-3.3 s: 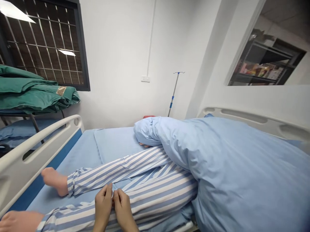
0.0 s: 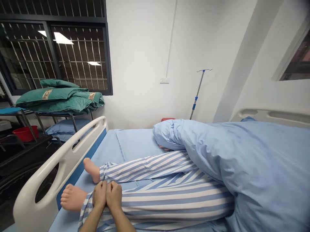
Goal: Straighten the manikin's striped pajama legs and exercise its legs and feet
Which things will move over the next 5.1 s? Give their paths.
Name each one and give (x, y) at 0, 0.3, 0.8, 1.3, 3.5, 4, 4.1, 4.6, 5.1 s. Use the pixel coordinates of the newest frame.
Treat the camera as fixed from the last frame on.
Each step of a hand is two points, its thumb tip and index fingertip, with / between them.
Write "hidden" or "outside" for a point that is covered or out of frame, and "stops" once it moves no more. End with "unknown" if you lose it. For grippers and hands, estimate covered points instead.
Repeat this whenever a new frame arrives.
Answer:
manikin's left leg in striped pajamas: (145, 203) (145, 201) (144, 203) (143, 205) hidden hidden hidden (135, 204) (138, 202)
left hand: (105, 182)/(107, 187) (109, 177)/(110, 183) (110, 182)/(111, 187) (112, 184)/(112, 188) unknown
right hand: (111, 182)/(107, 189) (114, 179)/(108, 186) (114, 179)/(109, 186) (117, 182)/(114, 188) unknown

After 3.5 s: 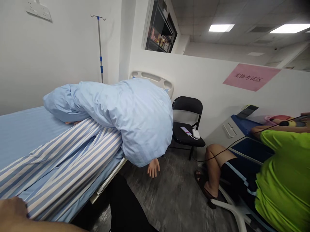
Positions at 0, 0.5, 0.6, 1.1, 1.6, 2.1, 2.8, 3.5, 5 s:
manikin's left leg in striped pajamas: hidden hidden hidden outside (12, 231) (23, 225) (16, 230) (22, 218) (28, 219)

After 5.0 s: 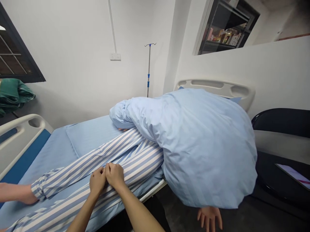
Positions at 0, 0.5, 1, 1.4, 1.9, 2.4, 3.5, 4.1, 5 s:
manikin's left leg in striped pajamas: (92, 197) (93, 193) (93, 196) (95, 195) (98, 193) (96, 195) (99, 190) (89, 196) (93, 195)
left hand: (106, 168)/(104, 176) (112, 163)/(112, 172) (114, 165)/(116, 169) (115, 165)/(116, 171) (120, 158)/(123, 164) (121, 160)/(124, 163) (44, 206)/(46, 209) (44, 205)/(49, 207) (41, 191)/(44, 197)
right hand: (109, 163)/(108, 170) (113, 161)/(110, 170) (114, 159)/(114, 166) (117, 159)/(117, 166) (121, 155)/(122, 164) (121, 153)/(122, 162) (125, 155)/(127, 162) (65, 183)/(70, 195) (47, 191)/(40, 205)

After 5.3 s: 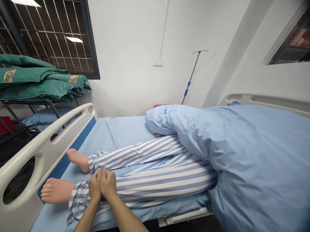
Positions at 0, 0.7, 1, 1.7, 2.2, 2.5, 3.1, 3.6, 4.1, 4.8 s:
manikin's left leg in striped pajamas: (133, 185) (135, 187) (134, 188) (136, 187) (136, 186) (136, 187) (141, 181) (140, 182) (141, 183) (143, 182)
left hand: (101, 172)/(101, 179) (107, 173)/(106, 180) (108, 172)/(108, 180) (115, 168)/(116, 175) (118, 169)/(118, 177) (119, 169)/(119, 177) (125, 165)/(126, 171) (125, 170)/(127, 172) (128, 171)/(129, 176) (136, 163)/(136, 171)
right hand: (103, 169)/(98, 177) (112, 171)/(110, 179) (116, 168)/(111, 178) (117, 167)/(112, 176) (123, 164)/(119, 174) (123, 167)/(119, 176) (128, 163)/(124, 173) (127, 163)/(125, 173) (133, 165)/(130, 174) (139, 162)/(134, 170)

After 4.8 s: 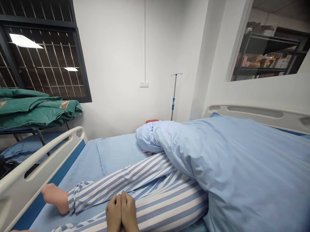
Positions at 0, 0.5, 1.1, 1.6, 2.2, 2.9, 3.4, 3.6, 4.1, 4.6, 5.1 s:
manikin's left leg in striped pajamas: (128, 218) (120, 231) (121, 230) outside outside outside (121, 231) outside outside (126, 231) outside
left hand: (120, 193)/(120, 203) (119, 196)/(121, 207) (124, 199)/(123, 210) (130, 192)/(131, 202) (131, 196)/(133, 205) (138, 195)/(136, 206) (143, 193)/(144, 203) (142, 192)/(143, 201) (145, 194)/(145, 204) (151, 179)/(153, 187) (151, 186)/(154, 193)
right hand: (123, 190)/(119, 202) (124, 191)/(120, 203) (129, 192)/(126, 205) (135, 187)/(134, 201) (134, 185)/(134, 198) (144, 187)/(142, 198) (147, 185)/(146, 198) (146, 185)/(144, 198) (150, 185)/(149, 195) (157, 180)/(156, 193) (155, 180)/(154, 193)

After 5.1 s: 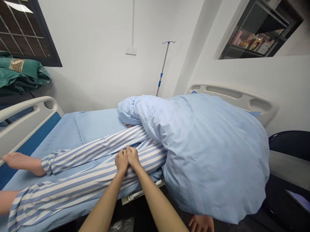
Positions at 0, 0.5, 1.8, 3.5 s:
manikin's left leg in striped pajamas: (94, 182) (100, 180) (84, 186) (90, 180)
left hand: (125, 150)/(127, 155) (127, 152)/(129, 155) (52, 176)/(55, 177) unknown
right hand: (128, 145)/(126, 154) (133, 144)/(133, 152) (87, 155)/(93, 163) (53, 170)/(54, 177)

